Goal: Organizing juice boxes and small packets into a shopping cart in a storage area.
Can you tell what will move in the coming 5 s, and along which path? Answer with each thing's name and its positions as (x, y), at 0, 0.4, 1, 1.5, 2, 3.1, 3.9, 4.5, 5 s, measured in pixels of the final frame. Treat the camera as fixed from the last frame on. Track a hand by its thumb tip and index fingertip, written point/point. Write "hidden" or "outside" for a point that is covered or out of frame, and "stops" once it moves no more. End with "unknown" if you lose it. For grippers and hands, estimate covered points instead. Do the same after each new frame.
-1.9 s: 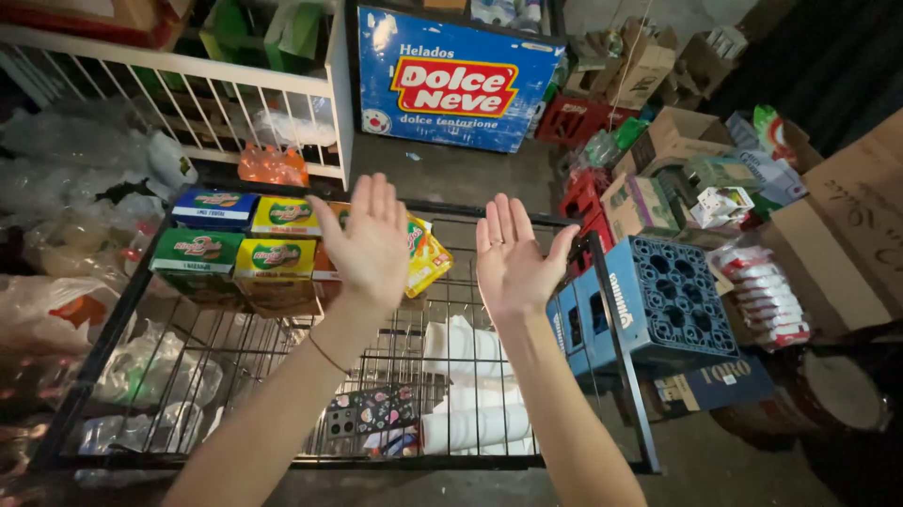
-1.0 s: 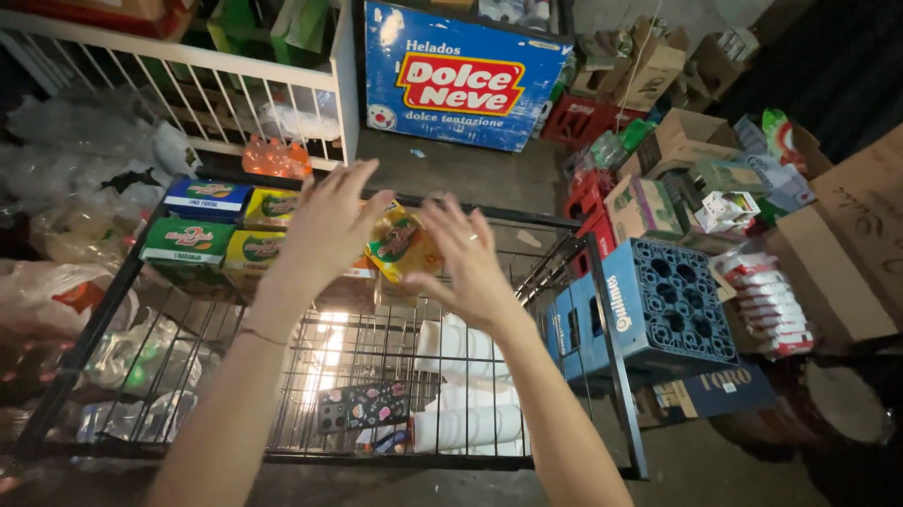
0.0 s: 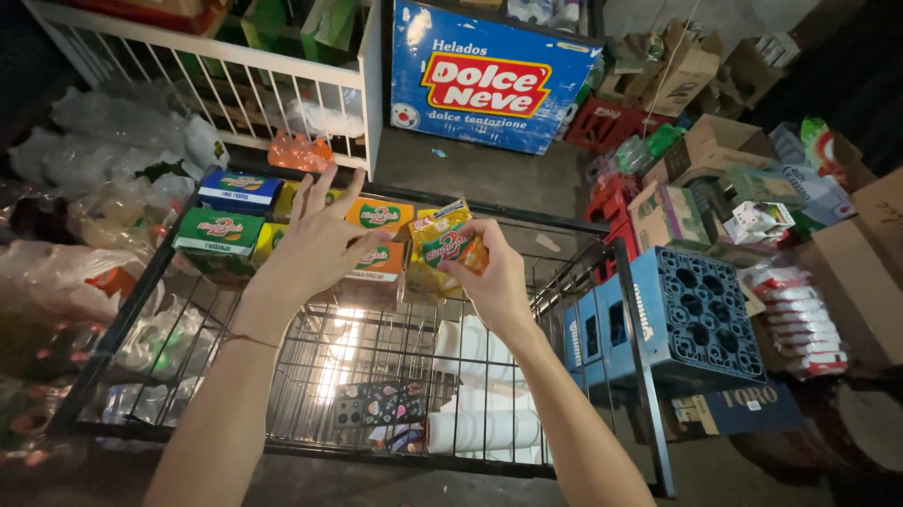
yellow juice powder packets: (449, 244) (459, 224) (442, 174) (385, 151) hidden hidden hidden hidden hidden
left hand: (383, 239)/(371, 245) (368, 211)/(379, 187) (359, 201)/(338, 176) (375, 230)/(377, 208) (393, 227)/(372, 210) (388, 248)/(358, 220) (356, 208)/(360, 211) (366, 212)/(359, 216) (414, 280)/(408, 238)
right hand: (437, 266)/(459, 230) (482, 235)/(470, 212) (444, 211)/(461, 178) (393, 185)/(394, 161) (407, 215)/(401, 205) (386, 193)/(371, 184) (381, 235)/(378, 232) (418, 313)/(421, 221) (431, 315)/(427, 255)

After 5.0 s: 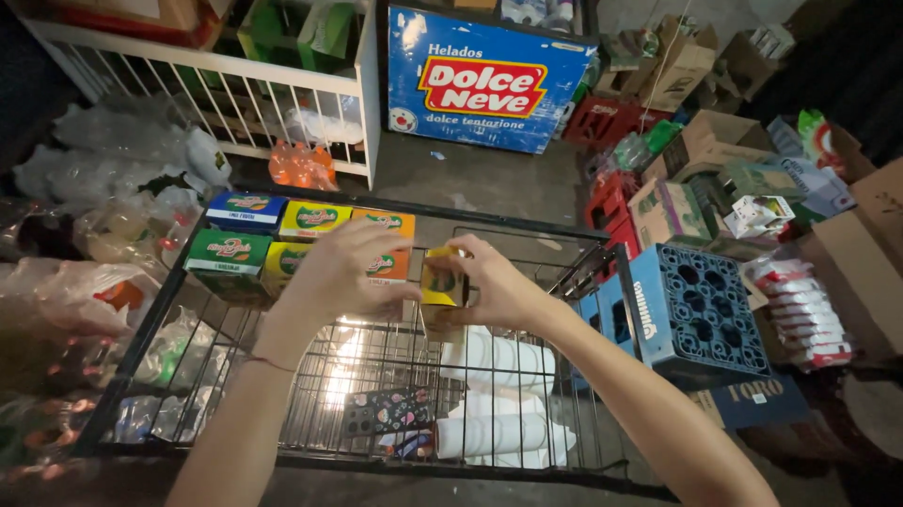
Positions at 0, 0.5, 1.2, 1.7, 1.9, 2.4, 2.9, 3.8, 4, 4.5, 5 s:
yellow juice box with pale band: (443, 289) (431, 283) (190, 378) (190, 380) (190, 377) (134, 374) stops
dark orange juice box: (388, 269) (388, 269) (363, 280) (369, 284) (382, 289) (389, 316) (260, 363) (216, 384) stops
bright yellow juice box with red-yellow front: (285, 265) (285, 265) (285, 265) (285, 265) (285, 265) (285, 265) (285, 265) (285, 265) (310, 272) (337, 279) (338, 371)
left hand: (421, 293)/(414, 252) (440, 337)/(449, 233) (195, 434)/(220, 356) (154, 426)/(206, 364) (184, 454)/(211, 354) (392, 341)/(414, 282) (291, 358)/(264, 332) (317, 317)/(327, 258) (331, 305)/(323, 260) (352, 312)/(352, 248) (350, 382)/(335, 349)
right hand: (439, 325)/(433, 266) (471, 295)/(438, 234) (414, 328)/(395, 283) (411, 320)/(405, 286) (411, 322)/(423, 295) (412, 332)/(405, 302) (432, 295)/(424, 281) (439, 281)/(434, 276) stops

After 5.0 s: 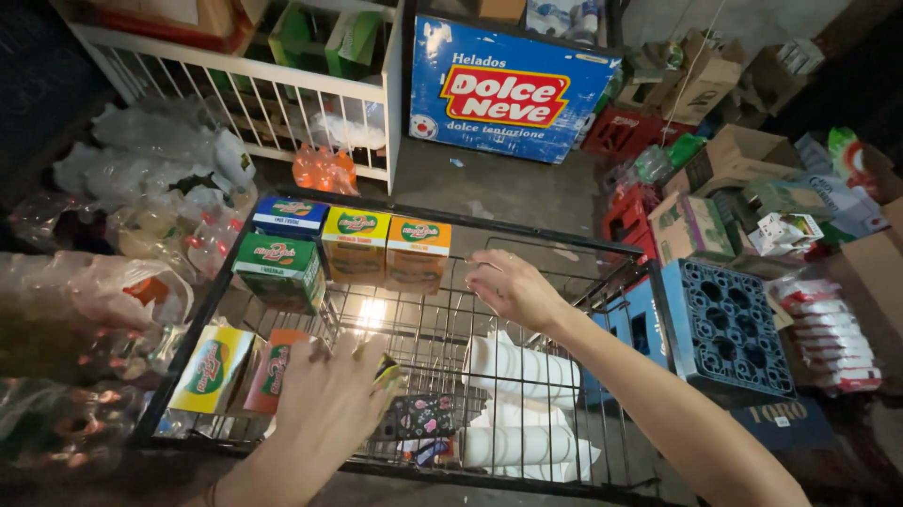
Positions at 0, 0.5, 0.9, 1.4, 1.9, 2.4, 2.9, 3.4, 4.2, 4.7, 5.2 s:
bright yellow juice box with red-yellow front: (381, 373) (351, 387) (351, 387) (400, 403) (399, 385) (419, 407) (371, 396) (331, 403) (349, 406) (368, 402) (389, 417)
green juice box: (281, 269) (281, 269) (289, 272) (295, 292) (287, 296) (262, 291) stops
left hand: (384, 385)/(370, 352) (335, 337)/(335, 289) (289, 302)/(281, 238) (308, 284)/(281, 259) (302, 304)/(274, 257) (419, 466)/(444, 326) (342, 440)/(386, 362) (302, 451)/(348, 376) (312, 454)/(363, 367) (327, 465)/(363, 361) (297, 460)/(330, 344)
right hand: (475, 288)/(471, 283) (476, 291)/(474, 284) (453, 328)/(458, 308) (442, 472)/(399, 351) (432, 427)/(415, 324) (429, 454)/(423, 327) (458, 333)/(433, 297) (467, 299)/(455, 283) (462, 312)/(455, 293) (438, 368)/(422, 319) (412, 474)/(382, 376)

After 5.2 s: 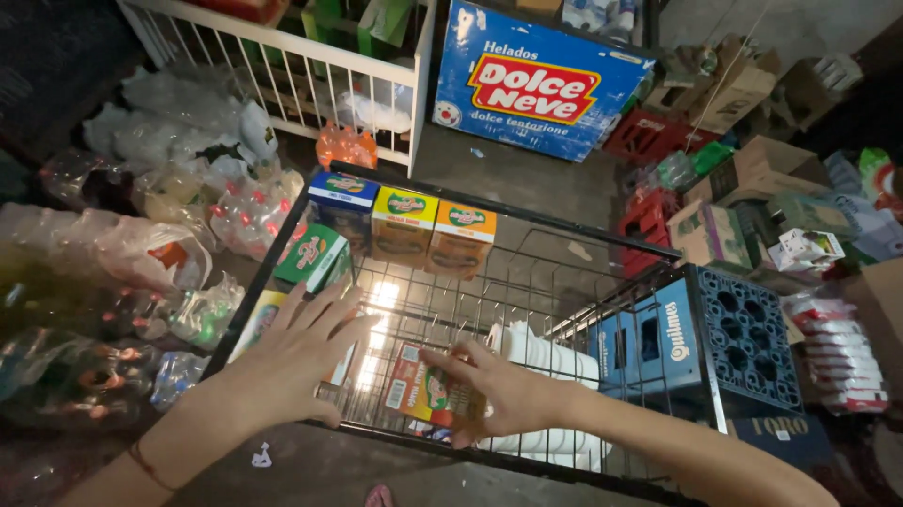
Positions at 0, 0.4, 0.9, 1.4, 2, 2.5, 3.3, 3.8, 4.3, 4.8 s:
bright yellow juice box with red-yellow front: (430, 390) (435, 359) (457, 355) (467, 345) (397, 371) (388, 359) (395, 367) stops
green juice box: (315, 259) (315, 259) (315, 259) (315, 259) (315, 259) (315, 259) (315, 259) (336, 257) (328, 260) (296, 254)
light orange juice box: (463, 235) (463, 235) (463, 235) (463, 235) (463, 235) (463, 235) (463, 235) (463, 235) (463, 248) (387, 277)
left hand: (335, 424)/(376, 317) (341, 395)/(376, 322) (351, 400)/(379, 325) (360, 405)/(382, 322) (367, 427)/(391, 319) (369, 413)/(390, 313) (374, 372)/(370, 280) (355, 271)/(341, 238) (352, 276)/(324, 218) (388, 290)/(407, 253)
right hand: (453, 445)/(424, 351) (448, 401)/(427, 322) (449, 421)/(449, 316) (471, 383)/(498, 307) (376, 427)/(426, 308) (376, 410)/(407, 316) (401, 457)/(459, 304) (455, 271)/(500, 212) (469, 276)/(473, 236) (414, 272)/(390, 234)

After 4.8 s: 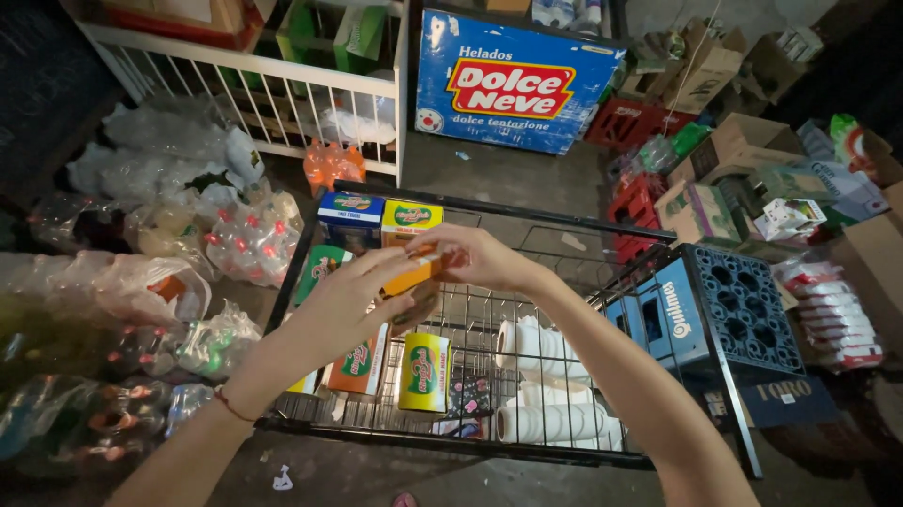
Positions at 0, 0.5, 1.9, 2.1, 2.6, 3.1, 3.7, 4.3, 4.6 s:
bright yellow juice box with red-yellow front: (425, 372) (425, 372) (425, 372) (425, 372) (425, 372) (419, 375) (400, 396) stops
light orange juice box: (413, 286) (406, 278) (382, 261) (379, 256) (383, 274) stops
yellow juice box with orange lettering: (411, 223) (411, 223) (438, 257) (448, 280) (425, 305) stops
blue juice box: (351, 220) (351, 220) (351, 220) (351, 220) (351, 220) (351, 220) (351, 220) (348, 223) (382, 216)
left hand: (414, 299)/(426, 262) (409, 307)/(395, 286) (397, 289)/(396, 271) (394, 295)/(404, 266) (429, 320)/(412, 260) (436, 332)/(420, 272) (442, 343)/(426, 274) (443, 346)/(419, 287) (440, 343)/(425, 272)
right hand: (432, 279)/(405, 246) (428, 282)/(420, 268) (473, 270)/(446, 233) (489, 271)/(453, 249) (449, 307)/(431, 255) (434, 425)/(455, 295) (390, 236)/(375, 216) (372, 253)/(373, 214) (411, 230)/(404, 187)

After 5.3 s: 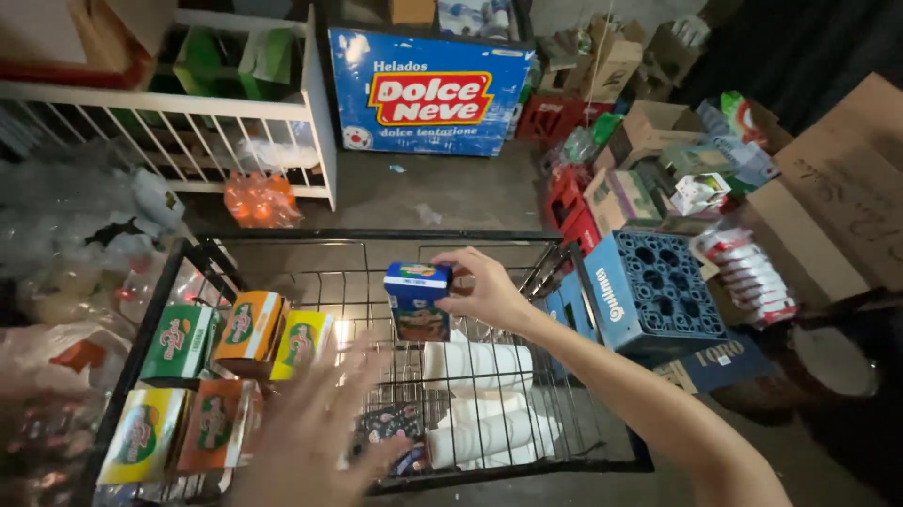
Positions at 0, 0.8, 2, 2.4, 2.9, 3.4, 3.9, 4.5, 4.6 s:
blue juice box: (419, 299) (457, 288) (473, 305) (526, 296) (525, 293) (538, 291) (537, 285) (534, 283) (537, 277)
left hand: (407, 442)/(386, 352) (477, 325)/(436, 241) (486, 339)/(455, 284) (469, 328)/(470, 271) (474, 331)/(480, 282) (466, 335)/(479, 284) (471, 335)/(482, 289) (466, 316)/(468, 274) (471, 302)/(462, 272)
right hand: (441, 303)/(435, 265) (464, 307)/(452, 260) (480, 283)/(461, 283) (542, 268)/(530, 263) (529, 260)/(528, 255) (556, 257)/(539, 264) (551, 248)/(537, 254) (541, 247)/(538, 241) (547, 231)/(546, 226)

